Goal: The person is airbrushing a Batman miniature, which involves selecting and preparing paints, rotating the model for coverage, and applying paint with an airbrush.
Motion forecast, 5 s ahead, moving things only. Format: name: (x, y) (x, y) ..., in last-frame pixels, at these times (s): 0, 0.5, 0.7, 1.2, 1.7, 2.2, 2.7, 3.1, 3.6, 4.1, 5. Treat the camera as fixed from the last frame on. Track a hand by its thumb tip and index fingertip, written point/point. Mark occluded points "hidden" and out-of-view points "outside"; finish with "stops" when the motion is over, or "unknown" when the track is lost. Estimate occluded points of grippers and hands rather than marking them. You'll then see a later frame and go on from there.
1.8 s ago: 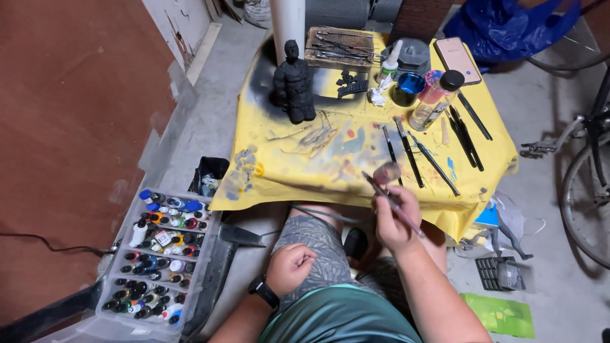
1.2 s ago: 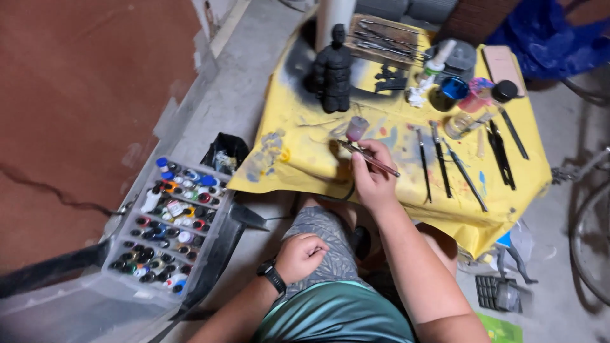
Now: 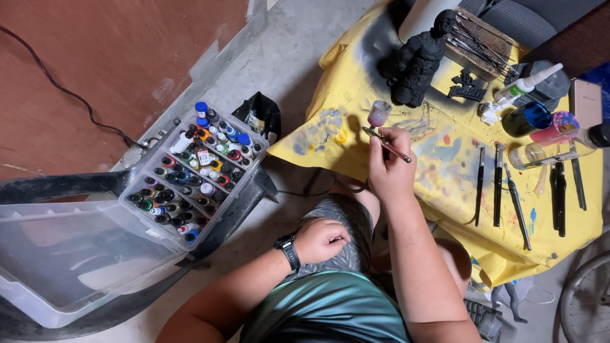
airbrush with red handle and paint cup: (385, 143) (380, 148) (382, 148) (378, 153) (378, 153) (378, 154) (429, 173) (475, 166) (474, 170) (472, 161) (452, 147)
black superhero figurine: (419, 62) (419, 62) (419, 62) (419, 62) (419, 62) (419, 62) (419, 62) (419, 62) (422, 58) (397, 69) (397, 68)
left hand: (346, 242)/(347, 240) (346, 242)/(347, 239) (345, 242)/(346, 239) (345, 241)/(347, 239) (345, 241)/(347, 238) (345, 241)/(346, 238) (346, 240)/(349, 238) (381, 134)/(388, 129) (440, 65)/(422, 26) (400, 66)/(394, 38) (403, 73)/(392, 43)
right hand: (378, 138)/(382, 131) (371, 144)/(377, 137) (374, 143)/(381, 137) (371, 148)/(377, 143) (370, 148)/(377, 144) (369, 149)/(376, 144) (421, 166)/(432, 158) (473, 162)/(483, 154) (469, 163)/(479, 155) (467, 155)/(476, 147) (445, 143)/(454, 133)

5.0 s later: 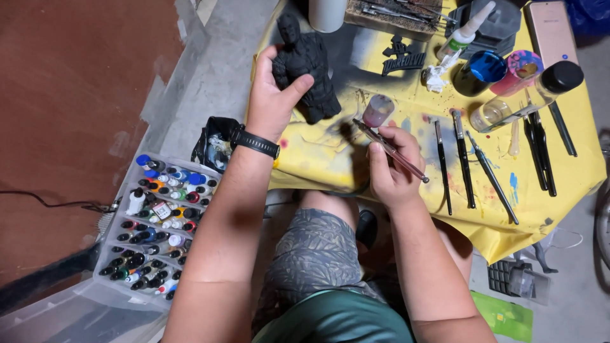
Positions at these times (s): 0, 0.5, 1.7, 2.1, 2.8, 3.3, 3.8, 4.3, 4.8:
airbrush with red handle and paint cup: (386, 147) (383, 147) (369, 151) stops
right hand: (376, 145)/(384, 130) (372, 143)/(380, 130) (360, 151)/(370, 139) stops

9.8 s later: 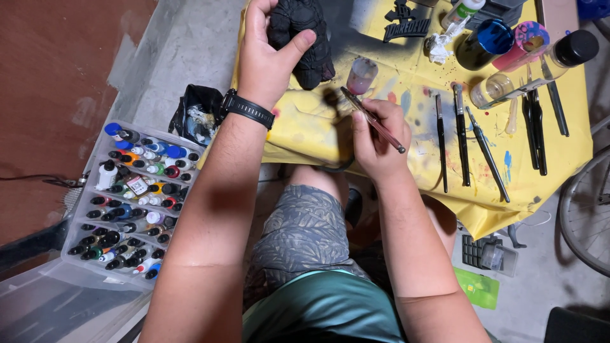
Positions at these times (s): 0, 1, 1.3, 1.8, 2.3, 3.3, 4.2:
airbrush with red handle and paint cup: (369, 116) (368, 115) (387, 116) (392, 115) (386, 115) stops
black superhero figurine: (301, 36) (302, 35) (302, 21) (308, 21) (313, 28) stops
left hand: (310, 33)/(285, 5) (310, 32)/(286, 3) (296, 25)/outside (296, 26)/outside (303, 39)/outside (303, 39)/outside (305, 40)/outside
right hand: (358, 115)/(370, 103) (359, 113)/(371, 103) (378, 113)/(392, 94) (383, 106)/(390, 93) (376, 107)/(386, 96) stops

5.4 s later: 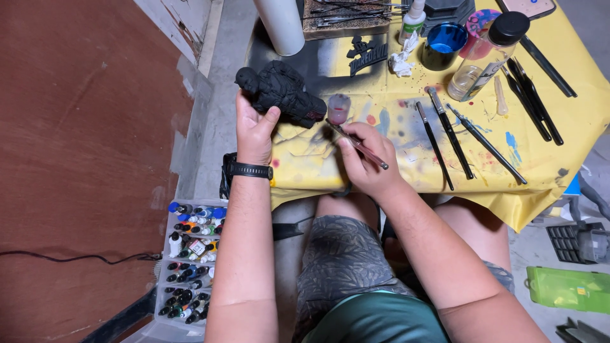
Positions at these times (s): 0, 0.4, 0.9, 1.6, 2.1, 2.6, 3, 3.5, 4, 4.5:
airbrush with red handle and paint cup: (354, 141) (359, 136) (357, 137) (352, 140) (354, 138) (358, 137) (353, 139) (355, 137) (364, 133) (361, 133)
right hand: (344, 138)/(348, 128) (350, 132)/(352, 123) (346, 133)/(351, 125) (344, 137)/(350, 129) (346, 138)/(351, 130) (347, 134)/(354, 128) (345, 139)/(350, 132) (346, 136)/(351, 130) (355, 128)/(358, 115) (352, 129)/(353, 117)

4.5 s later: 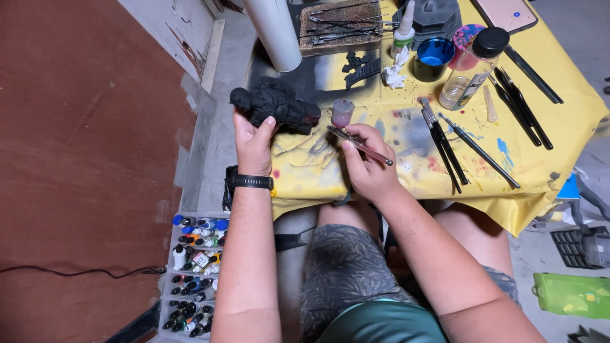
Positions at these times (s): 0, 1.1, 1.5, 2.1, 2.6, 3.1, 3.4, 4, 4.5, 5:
left hand: (271, 118)/(239, 92) (278, 119)/(248, 93) (280, 120)/(250, 94) stops

